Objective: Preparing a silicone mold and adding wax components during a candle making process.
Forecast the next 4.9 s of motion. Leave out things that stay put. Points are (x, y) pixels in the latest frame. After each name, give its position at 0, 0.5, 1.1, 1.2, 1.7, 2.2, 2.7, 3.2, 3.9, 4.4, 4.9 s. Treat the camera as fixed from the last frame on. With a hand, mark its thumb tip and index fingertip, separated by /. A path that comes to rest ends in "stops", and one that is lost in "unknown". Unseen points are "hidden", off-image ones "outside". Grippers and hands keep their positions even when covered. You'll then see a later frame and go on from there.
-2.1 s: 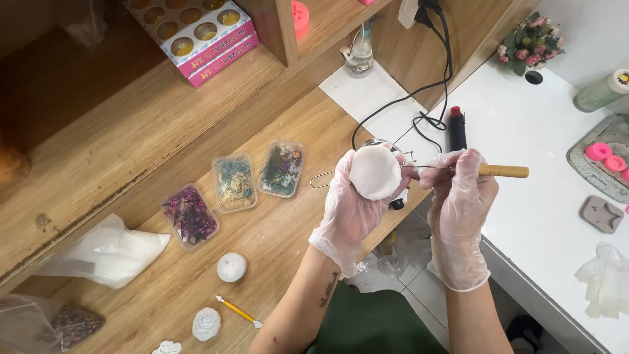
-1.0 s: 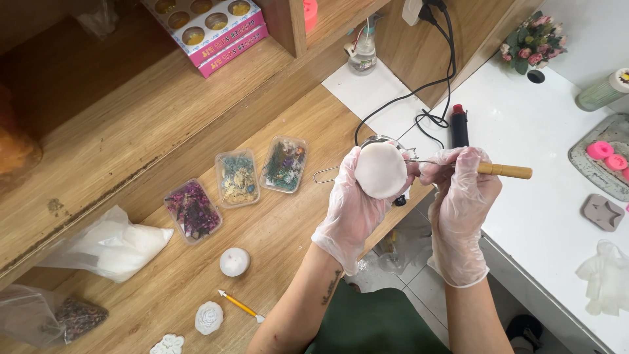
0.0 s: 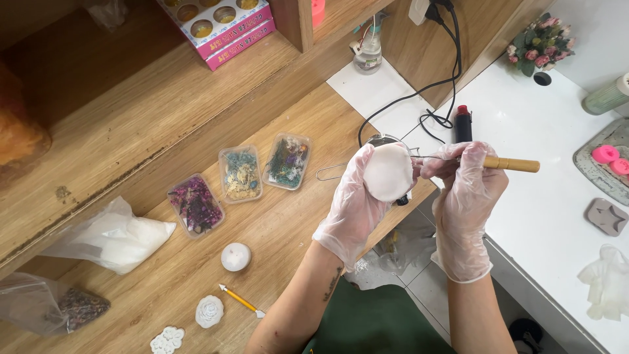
wooden-handled metal tool: (488, 162) (490, 158) (488, 154) (488, 154) (486, 152) (481, 151) (479, 154) (479, 151) (485, 144) (472, 147) (462, 148)
round white silicone mold: (387, 173) (388, 177) (388, 179) (389, 179) (390, 180) (392, 182) (392, 182) (394, 184) (397, 186) stops
thin white wax sheet: (389, 172) (390, 176) (389, 178) (390, 178) (391, 179) (393, 181) (393, 182) (395, 183) (398, 185) stops
left hand: (364, 147)/(393, 146) (366, 147)/(397, 150) (369, 145)/(407, 160) (367, 145)/(404, 156) (369, 146)/(400, 155) (374, 145)/(408, 160) (372, 145)/(402, 156) (378, 147)/(405, 158) (383, 147)/(414, 163) stops
right hand: (481, 144)/(451, 158) (484, 141)/(452, 154) (480, 137)/(448, 156) (479, 137)/(448, 155) (476, 137)/(446, 152) (470, 136)/(443, 155) (465, 143)/(443, 158) (461, 141)/(444, 154) (465, 133)/(449, 153) (447, 141)/(440, 157) (431, 149)/(430, 154)

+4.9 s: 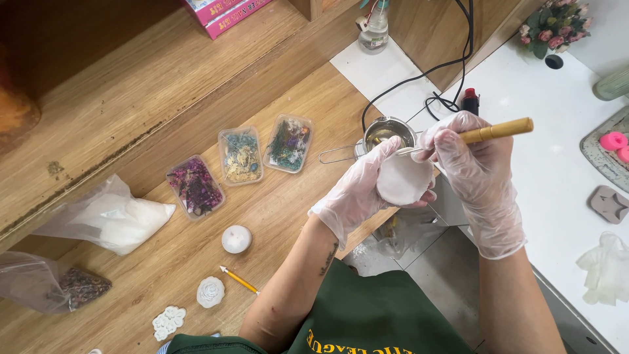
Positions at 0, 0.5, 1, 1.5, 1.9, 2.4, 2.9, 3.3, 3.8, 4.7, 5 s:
wooden-handled metal tool: (473, 136) (461, 138) (456, 170) (423, 186) (422, 182) (424, 184) (423, 180) (427, 174) (448, 164) (440, 167) (433, 168)
round white silicone mold: (404, 178) (400, 177) (394, 169) (394, 171) (394, 171) (392, 172) (388, 174) (388, 172) (392, 169) (393, 165) (387, 164)
thin white wax sheet: (405, 178) (402, 177) (397, 169) (398, 170) (398, 170) (396, 172) (391, 175) (391, 173) (395, 169) (398, 162) (394, 161)
left hand: (393, 135)/(423, 156) (389, 136)/(415, 150) (379, 136)/(400, 141) (376, 143)/(403, 138) (378, 143)/(408, 141) (375, 142)/(404, 140) (378, 140)/(398, 143) (379, 138)/(403, 148) (380, 133)/(406, 150) (380, 142)/(399, 145) (375, 136)/(400, 142)
right hand: (440, 137)/(438, 142) (422, 144)/(425, 150) (422, 153)/(430, 130) (403, 154)/(410, 140) (406, 153)/(410, 145) (399, 159)/(415, 150) (403, 166)/(403, 156) (416, 180)/(403, 154) (423, 167)/(408, 156) (408, 172)/(408, 168) (400, 170)/(402, 172)

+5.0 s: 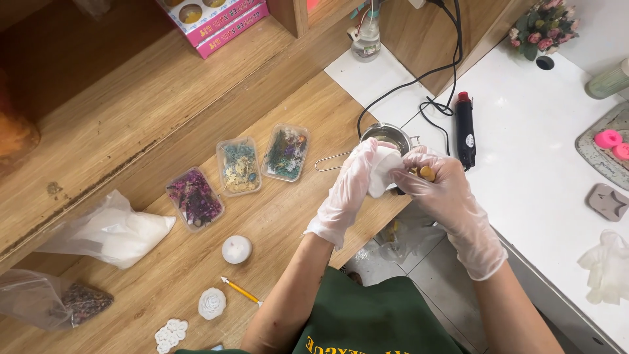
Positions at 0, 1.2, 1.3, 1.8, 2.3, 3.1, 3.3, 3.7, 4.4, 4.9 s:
wooden-handled metal tool: (426, 172) (480, 178) (471, 179) (468, 183) (471, 183) (436, 178) (435, 178) (425, 180) (415, 182) (418, 174)
round white silicone mold: (381, 169) (374, 166) (374, 166) (378, 168) (378, 168) (368, 165) (367, 164) (362, 164) stops
thin white wax sheet: (387, 166) (375, 166) (374, 166) (379, 169) (380, 169) (379, 167) (377, 167) (373, 169) stops
left hand: (367, 142)/(393, 147) (344, 136)/(388, 143) (343, 135)/(390, 144) (349, 137)/(389, 142) (349, 137)/(388, 140) (338, 151)/(368, 132) (344, 157)/(368, 131) (337, 158)/(362, 133) (330, 155)/(359, 132) (329, 158)/(359, 134)
right hand: (393, 175)/(396, 176) (518, 148)/(470, 174) (507, 149)/(462, 169) (455, 158)/(433, 178) (458, 155)/(438, 180) (407, 170)/(393, 176) (394, 175)/(391, 179) (383, 181)/(383, 179) (375, 187)/(376, 186) (382, 177)/(384, 187)

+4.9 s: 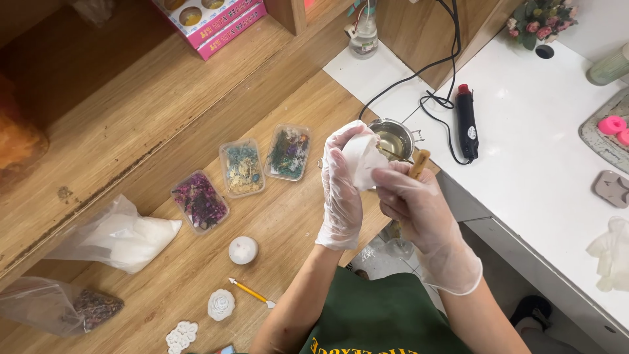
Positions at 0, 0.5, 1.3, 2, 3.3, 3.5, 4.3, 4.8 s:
wooden-handled metal tool: (418, 167) (422, 165) (477, 136) (487, 142) (446, 180) (448, 179) (458, 147) (456, 147)
round white silicone mold: (358, 157) (339, 150) (291, 211) (294, 223) stops
thin white wax sheet: (371, 165) (363, 163) (418, 148) (426, 179) (412, 177) (418, 176) (394, 144) (394, 144)
left hand: (329, 152)/(359, 129) (309, 147)/(343, 127) (300, 209)/(286, 209) (400, 171)/(401, 158) (398, 161)/(409, 156) (398, 170)/(405, 162) (382, 157)/(386, 140) (394, 157)/(398, 137)
right hand: (383, 171)/(385, 180) (381, 167)/(388, 174) (435, 149)/(439, 147) (441, 167)/(434, 132) (423, 178)/(407, 157) (418, 175)/(405, 151) (406, 159)/(409, 140) (407, 148)/(404, 143)

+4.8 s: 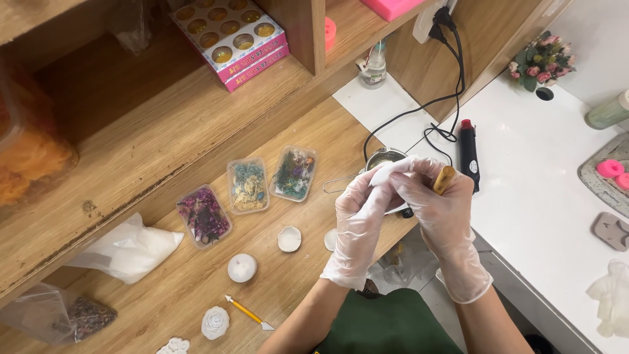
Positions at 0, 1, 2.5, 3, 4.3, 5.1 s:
wooden-handled metal tool: (443, 180) (434, 200) (439, 191) (431, 201) (425, 234) (403, 266)
thin white wax sheet: (386, 173) (397, 182) (385, 185) (381, 174) (394, 176) (372, 192)
left hand: (385, 185)/(391, 167) (373, 175)/(392, 166) (384, 200)/(380, 171) (375, 192)/(366, 162) (390, 196)/(386, 180) (385, 204)/(377, 188)
right hand: (398, 178)/(396, 172) (411, 197)/(404, 185) (402, 189)/(403, 194) (393, 199)/(391, 199) (396, 197)/(407, 180) (394, 219)/(399, 188)

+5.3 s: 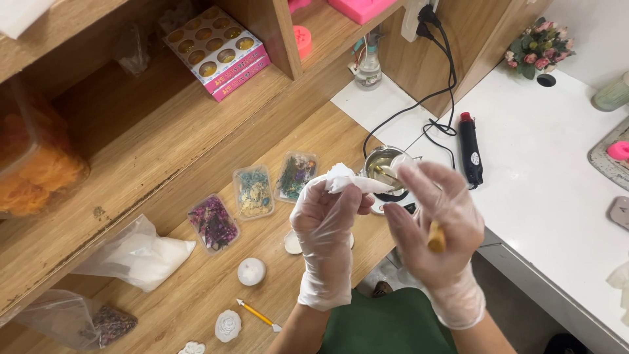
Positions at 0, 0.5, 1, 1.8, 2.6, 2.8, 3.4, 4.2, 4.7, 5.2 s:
wooden-handled metal tool: (435, 234) (437, 208) (454, 188) (420, 184) (405, 191) (405, 191) (412, 200) (406, 204) (376, 218) (333, 244)
thin white wax sheet: (352, 181) (361, 187) (370, 195) (363, 198) (365, 209) (371, 207) (379, 212) (373, 229) (313, 231) (276, 259)
left hand: (351, 188)/(349, 183) (360, 187)/(361, 169) (384, 208)/(369, 189) (381, 210)/(382, 186) (382, 216)/(377, 204) (382, 215)/(379, 199) (389, 220)/(384, 197) (387, 251)/(376, 226) (330, 243)/(312, 226) (297, 270)/(274, 259)
right hand: (388, 203)/(409, 167) (383, 198)/(382, 183) (398, 194)/(396, 180) (392, 194)/(387, 193) (390, 208)/(375, 207) (380, 207)/(373, 210) (385, 222)/(368, 213) (391, 240)/(388, 233) (338, 240)/(331, 237) (299, 271)/(293, 260)

